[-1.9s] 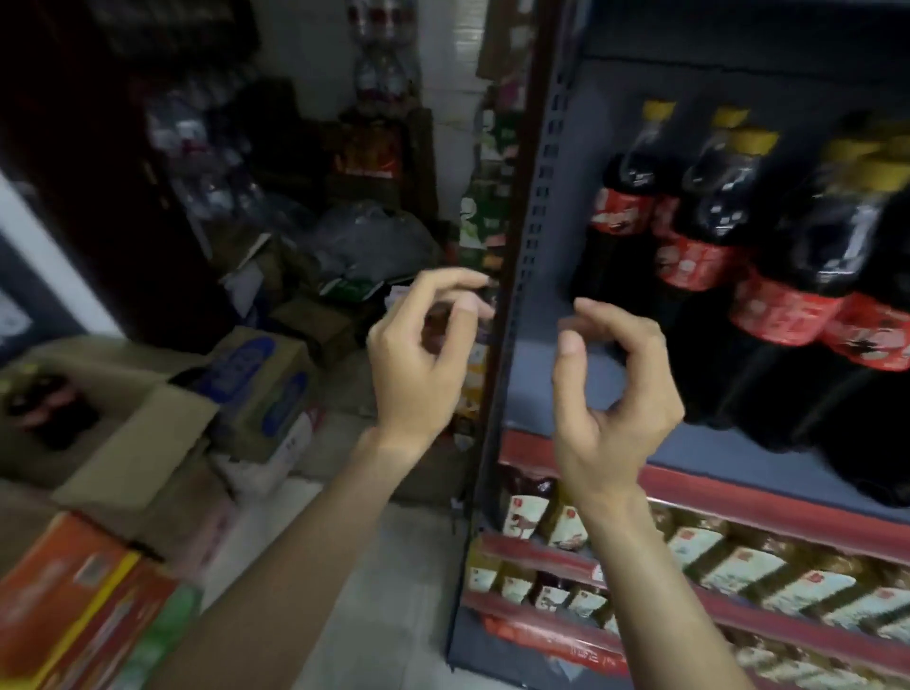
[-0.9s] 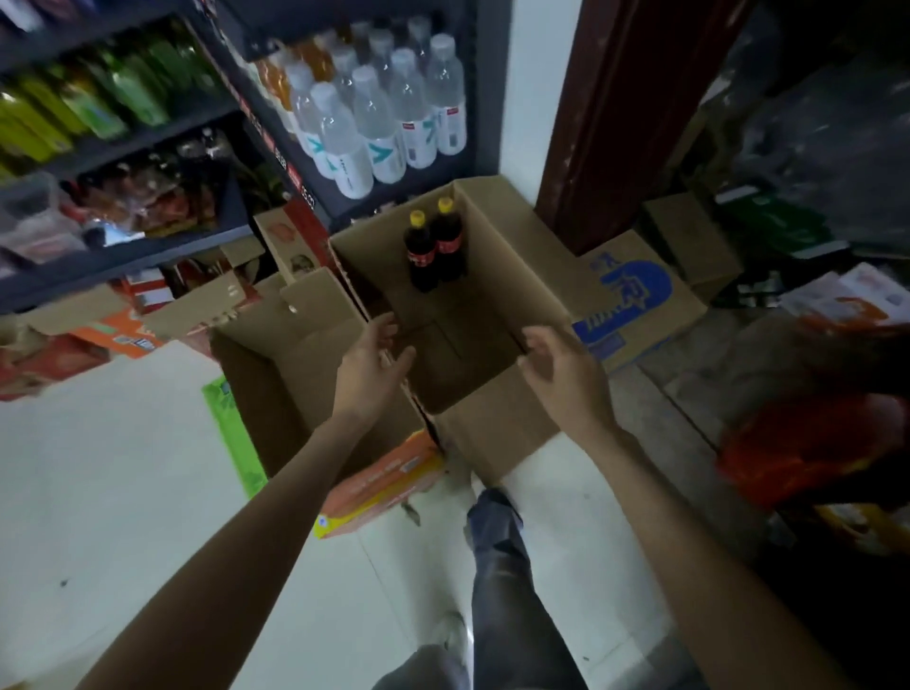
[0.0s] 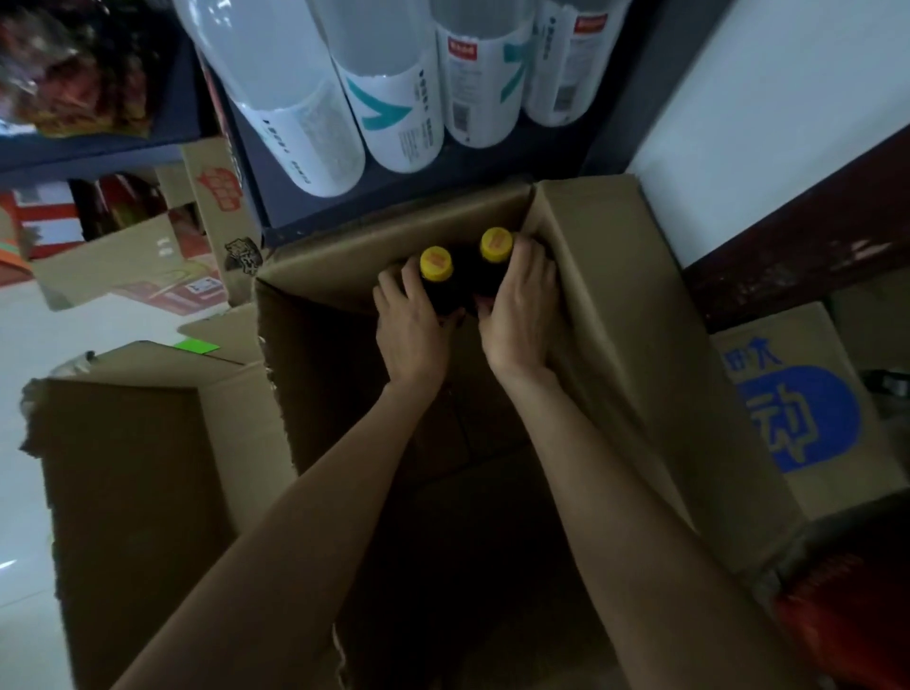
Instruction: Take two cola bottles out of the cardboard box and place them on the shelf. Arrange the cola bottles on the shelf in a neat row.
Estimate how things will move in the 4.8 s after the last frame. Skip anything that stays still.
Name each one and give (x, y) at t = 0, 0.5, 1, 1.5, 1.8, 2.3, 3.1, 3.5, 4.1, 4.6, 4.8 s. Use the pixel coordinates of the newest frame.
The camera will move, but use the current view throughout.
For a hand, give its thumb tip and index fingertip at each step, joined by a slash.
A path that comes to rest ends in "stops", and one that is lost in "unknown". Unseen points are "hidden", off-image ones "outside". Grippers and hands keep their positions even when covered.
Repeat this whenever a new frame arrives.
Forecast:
yellow-capped cola bottle: (439, 287) (380, 348) hidden hidden hidden hidden hidden hidden hidden hidden hidden
yellow-capped cola bottle: (492, 267) (501, 340) hidden hidden hidden hidden hidden hidden hidden hidden hidden
left hand: (457, 310)/(411, 262) (420, 380)/(357, 296) unknown
right hand: (481, 299)/(513, 237) (454, 368)/(525, 301) unknown

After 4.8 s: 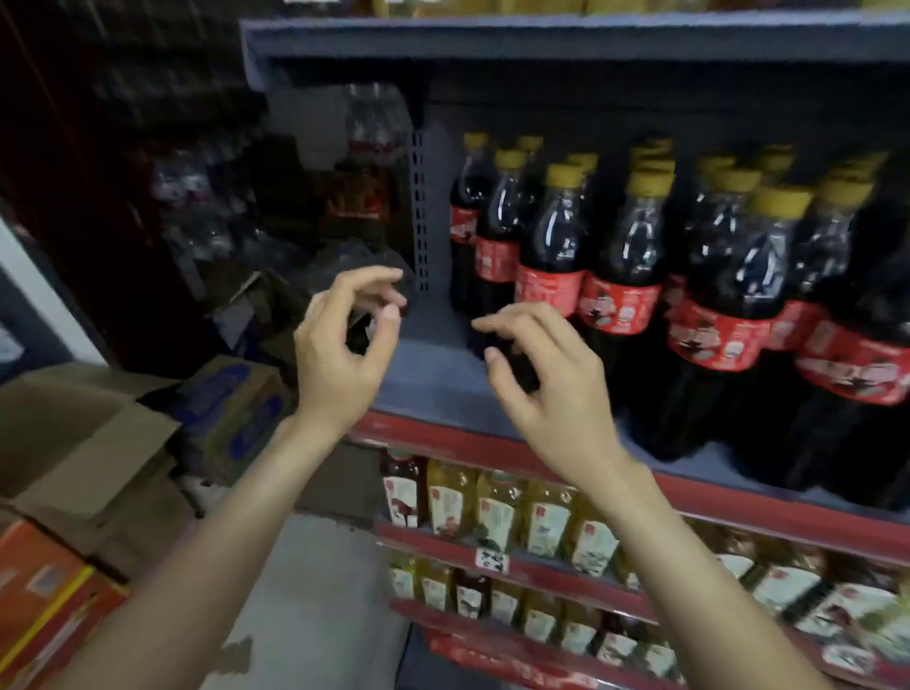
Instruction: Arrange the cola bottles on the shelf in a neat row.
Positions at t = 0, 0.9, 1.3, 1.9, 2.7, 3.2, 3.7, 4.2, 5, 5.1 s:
yellow-capped cola bottle: (466, 223) (453, 220) (436, 216) (422, 176) stops
yellow-capped cola bottle: (498, 259) (498, 259) (498, 259) (494, 257) (429, 236) (430, 233) (432, 234) (410, 209) (433, 234) (433, 234)
yellow-capped cola bottle: (530, 178) (530, 178) (530, 178) (530, 178) (530, 178) (511, 226) (491, 232) (469, 236) (483, 221) (484, 220)
left hand: (388, 294)/(394, 269) (457, 220)/(449, 182) (437, 211)/(428, 179) (490, 272)/(496, 233) (433, 264)/(412, 209) (433, 260)/(409, 207) (434, 261)/(407, 206) (469, 217)/(467, 149) (439, 275)/(411, 208) (440, 274)/(411, 206)
right hand: (497, 343)/(484, 322) (440, 282)/(475, 221) (423, 280)/(455, 218) (434, 330)/(487, 275) (420, 275)/(463, 216) (481, 275)/(499, 214) (482, 290)/(487, 210) (444, 296)/(503, 222) (462, 261)/(518, 204) (463, 262)/(519, 206)

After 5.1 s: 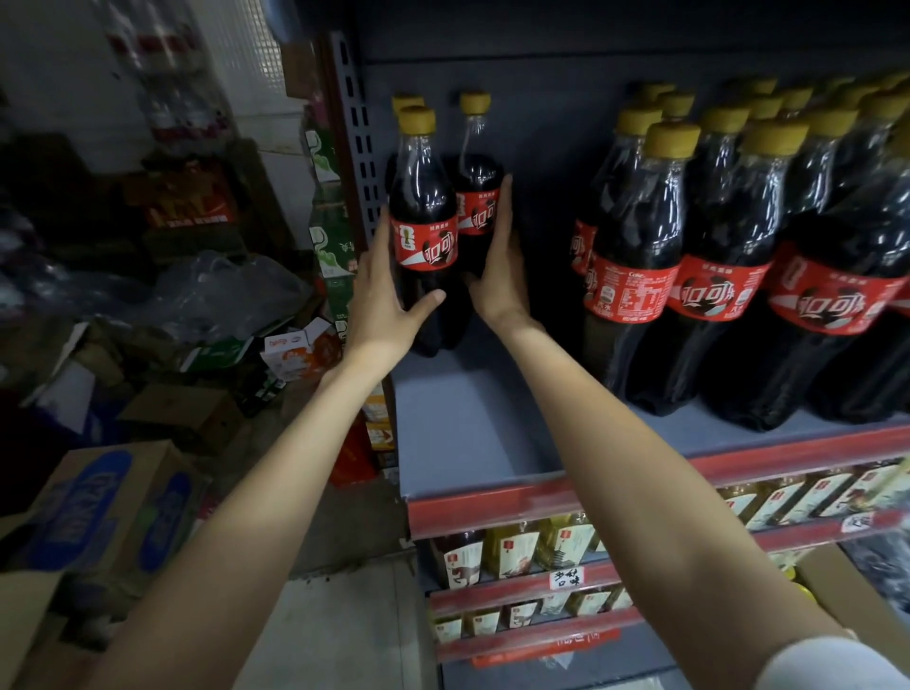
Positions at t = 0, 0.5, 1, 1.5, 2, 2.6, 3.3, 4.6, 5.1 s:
yellow-capped cola bottle: (628, 289) (628, 289) (529, 300) (428, 279) (428, 272) (435, 272) (442, 270) stops
yellow-capped cola bottle: (715, 287) (715, 287) (715, 287) (715, 287) (715, 287) (715, 287) (702, 300) (519, 239) (519, 239)
yellow-capped cola bottle: (584, 245) (584, 245) (584, 245) (584, 245) (584, 245) (584, 245) (584, 245) (584, 245) (572, 263)
left hand: (445, 289)/(383, 209) (525, 296)/(512, 247) (501, 336)/(482, 274) (431, 312)/(382, 249) (432, 317)/(380, 263) (453, 322)/(393, 269) (667, 334)/(662, 276) (569, 292)/(554, 245) (567, 303)/(555, 258)
right hand: (455, 266)/(514, 185) (608, 357)/(622, 308) (490, 359)/(559, 258) (406, 331)/(461, 227) (446, 341)/(508, 243) (445, 356)/(484, 262) (638, 365)/(751, 269) (627, 319)/(665, 259) (543, 326)/(592, 239)

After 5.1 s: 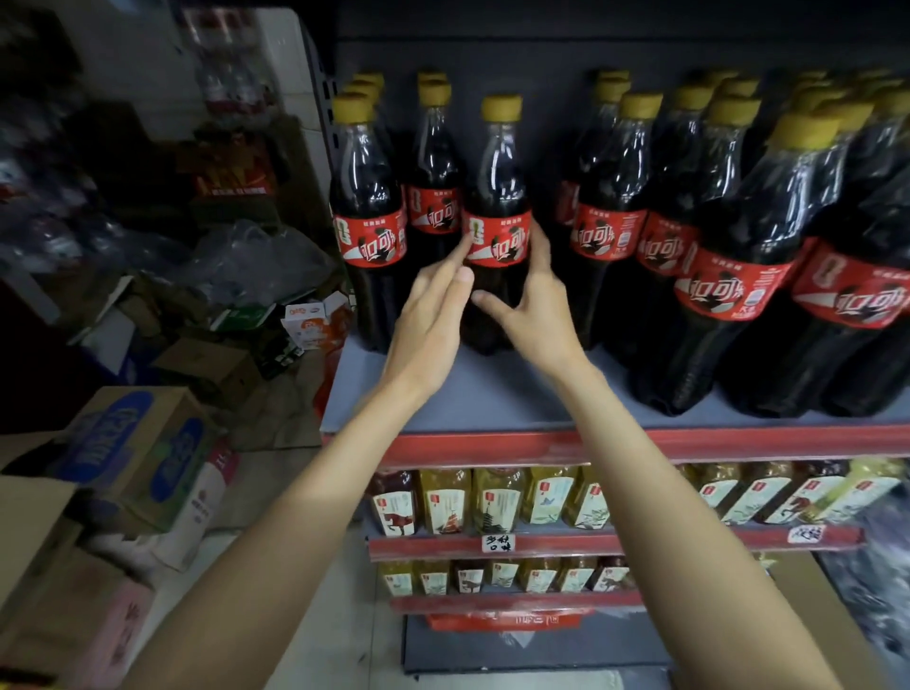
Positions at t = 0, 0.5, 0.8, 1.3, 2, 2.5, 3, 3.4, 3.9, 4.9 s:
yellow-capped cola bottle: (498, 238) (441, 235) (445, 237) (445, 237) (445, 237) (445, 237) (445, 237) (445, 237) (445, 237) hidden
yellow-capped cola bottle: (607, 230) (607, 230) (607, 230) (596, 235) (388, 289) (364, 272) stops
yellow-capped cola bottle: (729, 285) (729, 285) (729, 285) (729, 285) (729, 285) (729, 285) (729, 285) (714, 288) (484, 280) (453, 270)
left hand: (467, 268)/(474, 229) (390, 287)/(349, 230) (444, 286)/(434, 243) (578, 268)/(557, 224) (399, 337)/(327, 269) (370, 323)/(330, 273) (548, 342)/(550, 307) (678, 321)/(658, 273) (486, 335)/(443, 286) (653, 279)/(630, 237)
right hand: (474, 296)/(529, 219) (423, 296)/(470, 223) (490, 272)/(536, 221) (563, 314)/(635, 248) (391, 355)/(431, 256) (365, 338)/(408, 248) (613, 371)/(626, 339) (669, 353)/(752, 301) (480, 343)/(510, 278) (636, 331)/(710, 271)

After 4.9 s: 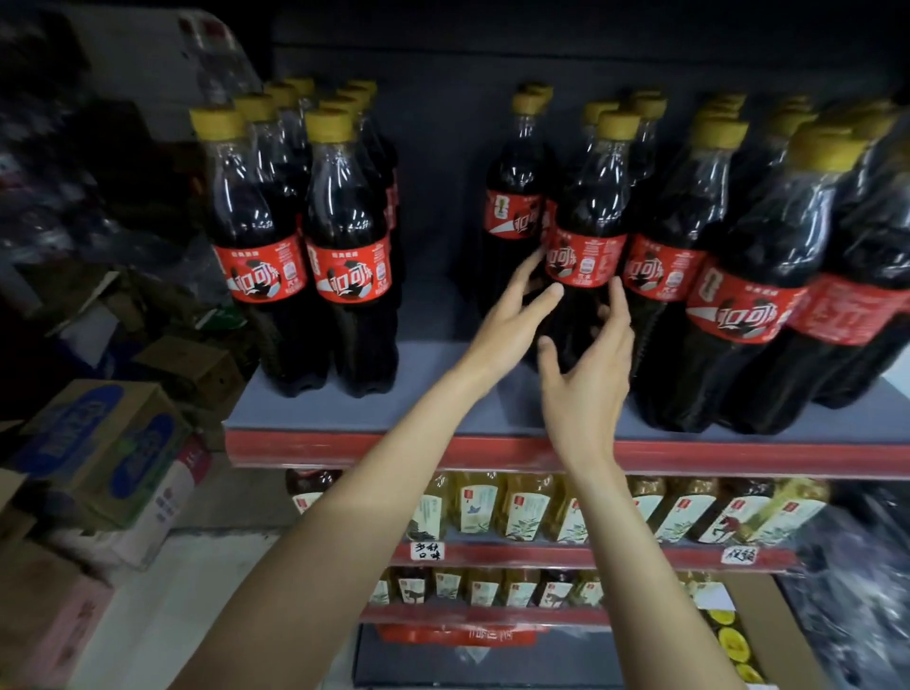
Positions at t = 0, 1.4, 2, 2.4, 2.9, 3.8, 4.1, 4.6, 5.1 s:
yellow-capped cola bottle: (583, 258) (427, 192) (430, 192) (430, 192) hidden hidden hidden hidden hidden
yellow-capped cola bottle: (512, 213) (512, 213) (513, 214) (507, 221) (447, 217) (434, 208) (434, 208) (434, 208) hidden
yellow-capped cola bottle: (552, 218) (552, 218) (552, 218) (552, 218) (552, 218) (552, 218) (566, 230) (502, 241) (443, 238)
left hand: (562, 288)/(547, 247) (375, 319)/(328, 251) (509, 262)/(471, 207) (516, 249)/(469, 195) (451, 256)/(416, 214) (480, 263)/(466, 211) (534, 215)/(534, 219) (476, 267)/(482, 226) (433, 290)/(416, 265)
right hand: (547, 340)/(616, 283) (437, 260)/(444, 175) (527, 298)/(540, 230) (520, 305)/(547, 232) (458, 284)/(484, 196) (517, 276)/(513, 232) (521, 314)/(588, 258) (470, 299)/(501, 250) (429, 295)/(455, 241)

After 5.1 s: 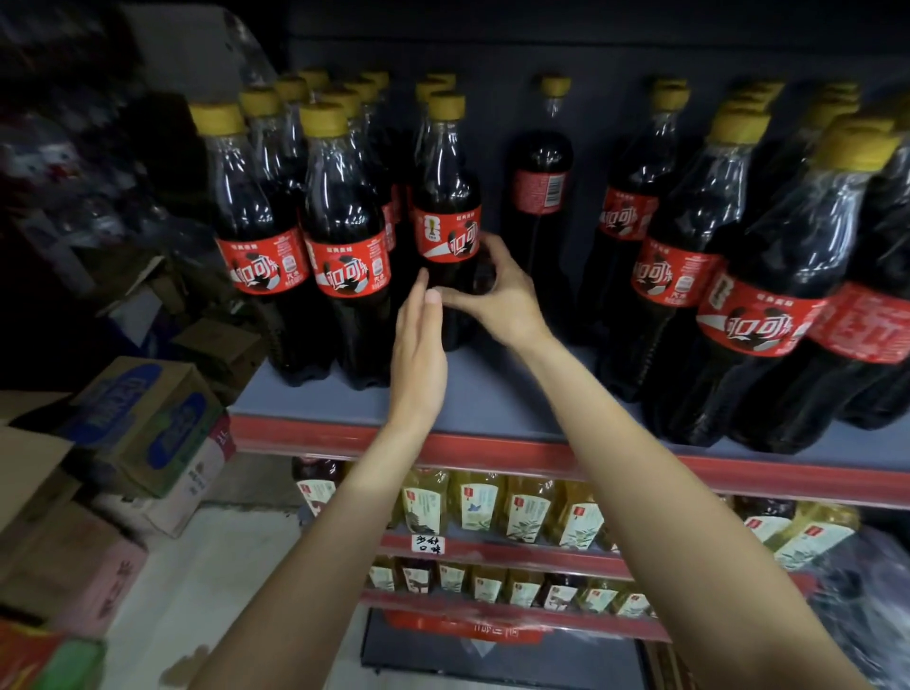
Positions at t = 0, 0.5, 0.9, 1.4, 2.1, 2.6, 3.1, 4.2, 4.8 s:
yellow-capped cola bottle: (758, 316) (758, 316) (751, 313) (639, 314) (419, 267) stops
yellow-capped cola bottle: (539, 191) (539, 191) (539, 191) (539, 191) (539, 191) (539, 191) (538, 189) (511, 210) (496, 188)
left hand: (431, 287)/(420, 261) (457, 306)/(423, 269) (701, 374)/(689, 313) (620, 364)/(598, 296) (394, 341)/(385, 292) (428, 334)/(385, 273) (415, 328)/(397, 281) (445, 311)/(421, 261) (431, 302)/(397, 250)
right hand: (431, 292)/(462, 237) (450, 299)/(475, 246) (741, 390)/(789, 354) (602, 381)/(665, 317) (408, 330)/(457, 275) (520, 290)/(530, 255) (533, 256)/(542, 168) (499, 273)/(538, 211) (489, 249)/(532, 188)

